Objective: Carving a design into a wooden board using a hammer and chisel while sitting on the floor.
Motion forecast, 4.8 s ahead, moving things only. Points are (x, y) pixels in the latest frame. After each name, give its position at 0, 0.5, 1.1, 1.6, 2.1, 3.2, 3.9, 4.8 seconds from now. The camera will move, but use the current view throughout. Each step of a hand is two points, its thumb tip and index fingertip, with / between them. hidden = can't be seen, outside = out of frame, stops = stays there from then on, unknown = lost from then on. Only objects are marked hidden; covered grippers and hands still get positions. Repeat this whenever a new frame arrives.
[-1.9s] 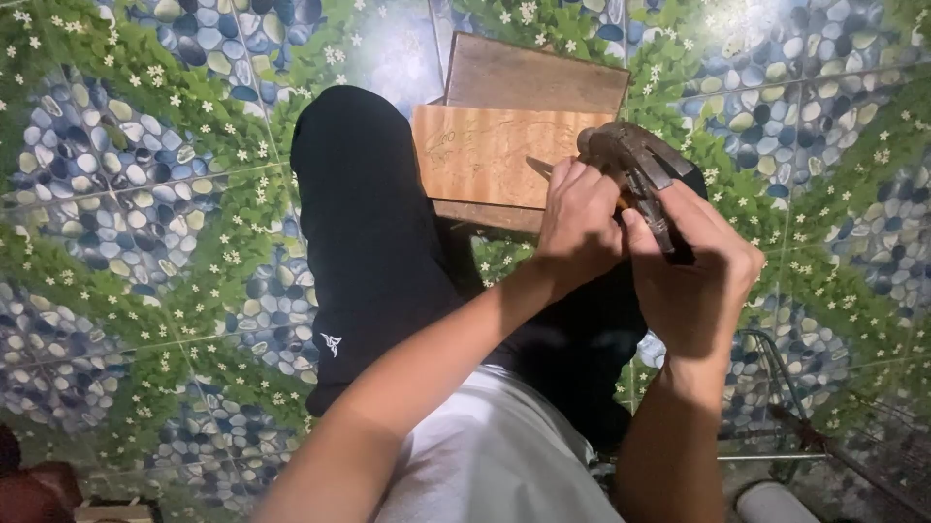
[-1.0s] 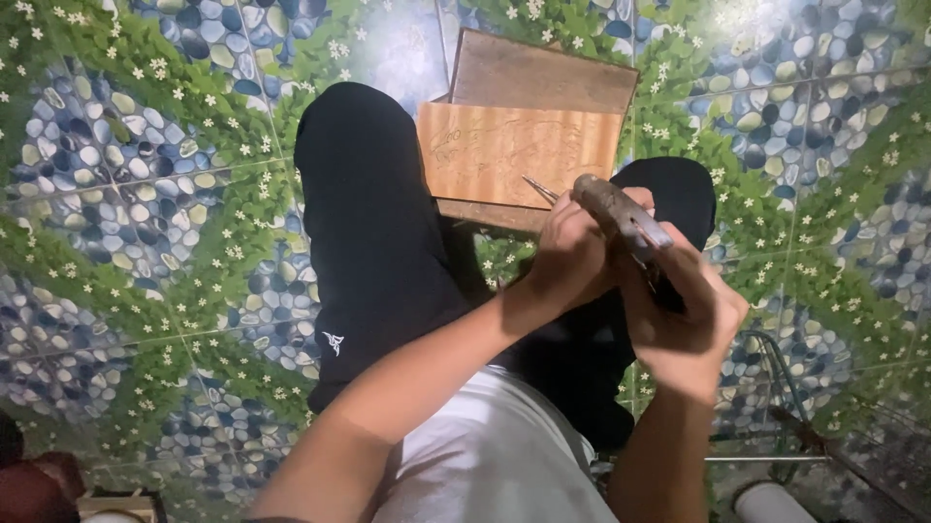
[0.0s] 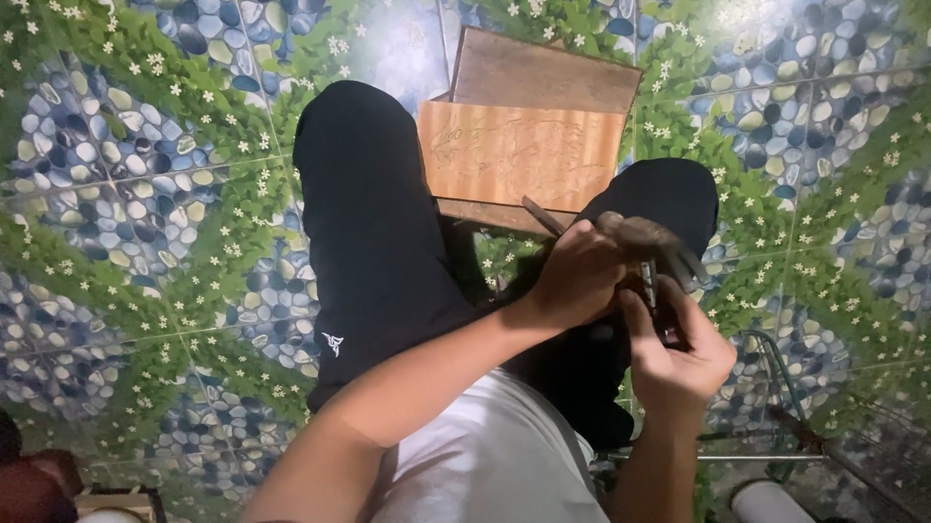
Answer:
claw hammer with black grip: (650, 283) (686, 289) (724, 318) (717, 294) (717, 277) (721, 283) (722, 277) (714, 279)
wood-handled chisel: (573, 237) (586, 231) (609, 213) (610, 206) (608, 198) stops
left hand: (632, 262)/(631, 255) (662, 263)/(670, 248) (689, 204)/(698, 194) (675, 195)/(671, 209) (679, 189)/(680, 192) (682, 181)/(685, 187) (675, 177)/(686, 187) (672, 176)/(689, 180)
right hand: (626, 296)/(651, 287) (680, 307)/(685, 290) (723, 328)/(696, 330) (716, 305)/(684, 312) (719, 286)/(691, 296) (721, 291)/(695, 302) (722, 284)/(695, 292) (711, 288)/(688, 291)

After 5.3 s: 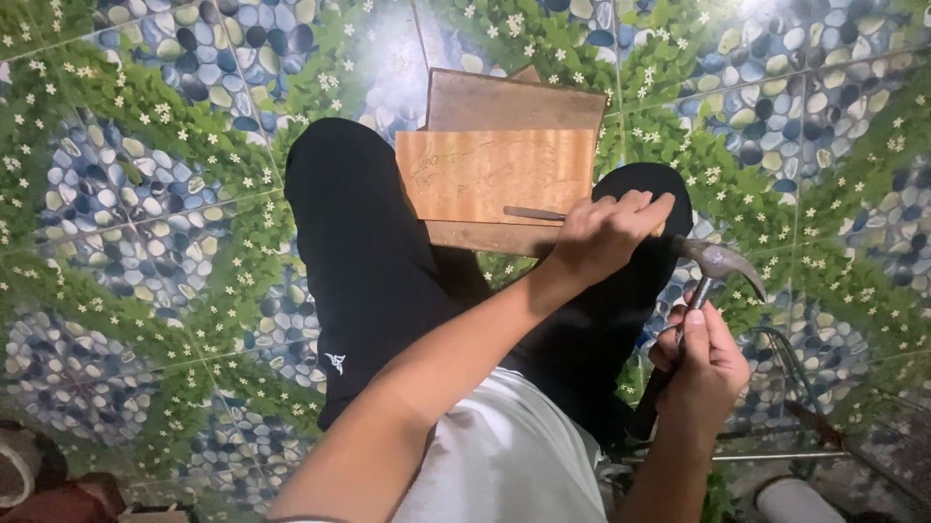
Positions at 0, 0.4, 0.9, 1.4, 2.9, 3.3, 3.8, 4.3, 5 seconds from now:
claw hammer with black grip: (697, 301) (692, 292) (696, 288) (695, 288) (694, 276) (687, 277) (691, 275) (686, 268) (687, 263)
wood-handled chisel: (582, 221) (582, 220) (583, 219) (581, 219) (580, 213) (574, 214) (579, 209) stops
left hand: (636, 200)/(645, 218) (639, 196)/(658, 200) (637, 196)/(669, 196) (637, 193)/(661, 199) (638, 190)/(664, 196) (631, 187)/(654, 193) (637, 184)/(653, 182) (639, 177)/(653, 182) (636, 174)/(655, 180)
right hand: (695, 312)/(679, 296) (689, 302)/(671, 294) (696, 301)/(690, 278) (696, 301)/(690, 279) (696, 290)/(689, 269) (687, 290)/(681, 271) (695, 284)/(691, 265) (686, 275)/(673, 267) (688, 273)/(671, 269)

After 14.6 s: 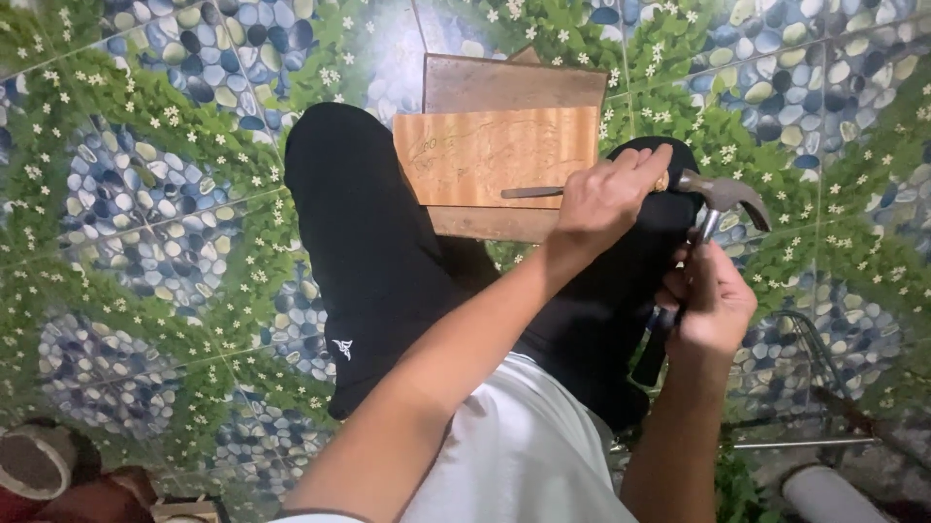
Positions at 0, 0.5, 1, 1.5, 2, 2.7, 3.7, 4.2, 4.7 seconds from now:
left hand: (647, 149)/(665, 159) (652, 150)/(667, 157) (640, 150)/(661, 156) (635, 145)/(658, 145) (637, 141)/(662, 133) (636, 150)/(650, 142) (634, 152)/(648, 140) (633, 154)/(646, 142) (631, 152)/(646, 147)

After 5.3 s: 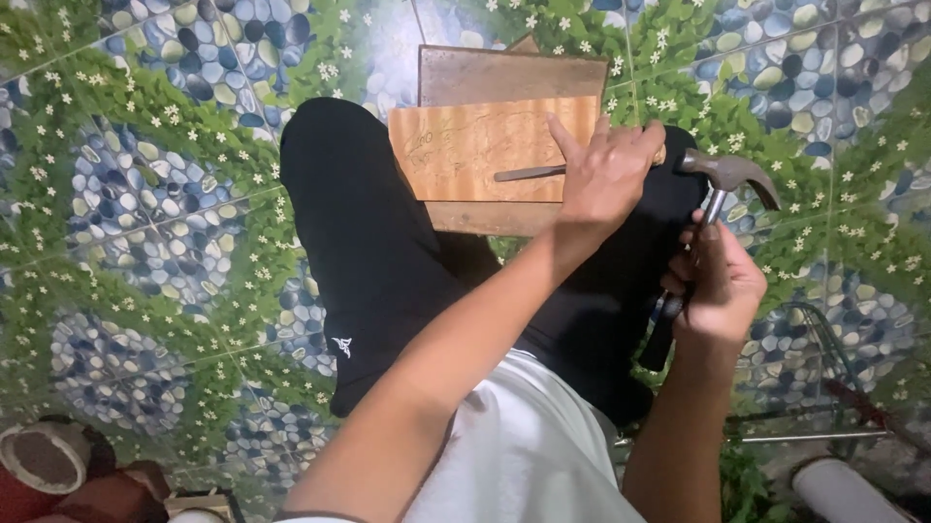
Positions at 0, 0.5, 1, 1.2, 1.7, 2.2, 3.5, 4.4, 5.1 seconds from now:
claw hammer with black grip: (708, 218) (703, 216) (701, 214) (699, 214) (701, 212) (701, 213) (686, 221) (687, 224) (701, 236)
wood-handled chisel: (579, 167) (577, 166) (576, 168) (576, 168) (574, 170) (574, 170) (568, 172) (566, 183) (552, 203)
left hand: (630, 137)/(652, 141) (624, 153)/(650, 131) (631, 142)/(648, 135) (634, 142)/(651, 137) (638, 141)/(651, 136) (635, 139)/(652, 131) (626, 142)/(645, 128) (630, 162)/(652, 146) (626, 201)/(635, 201)
right hand: (707, 227)/(699, 215) (701, 225)/(687, 217) (699, 224)/(693, 212) (698, 224)/(689, 210) (695, 224)/(690, 208) (694, 222)/(684, 216) (684, 229)/(676, 218) (686, 237)/(679, 223) (703, 244)/(690, 228)

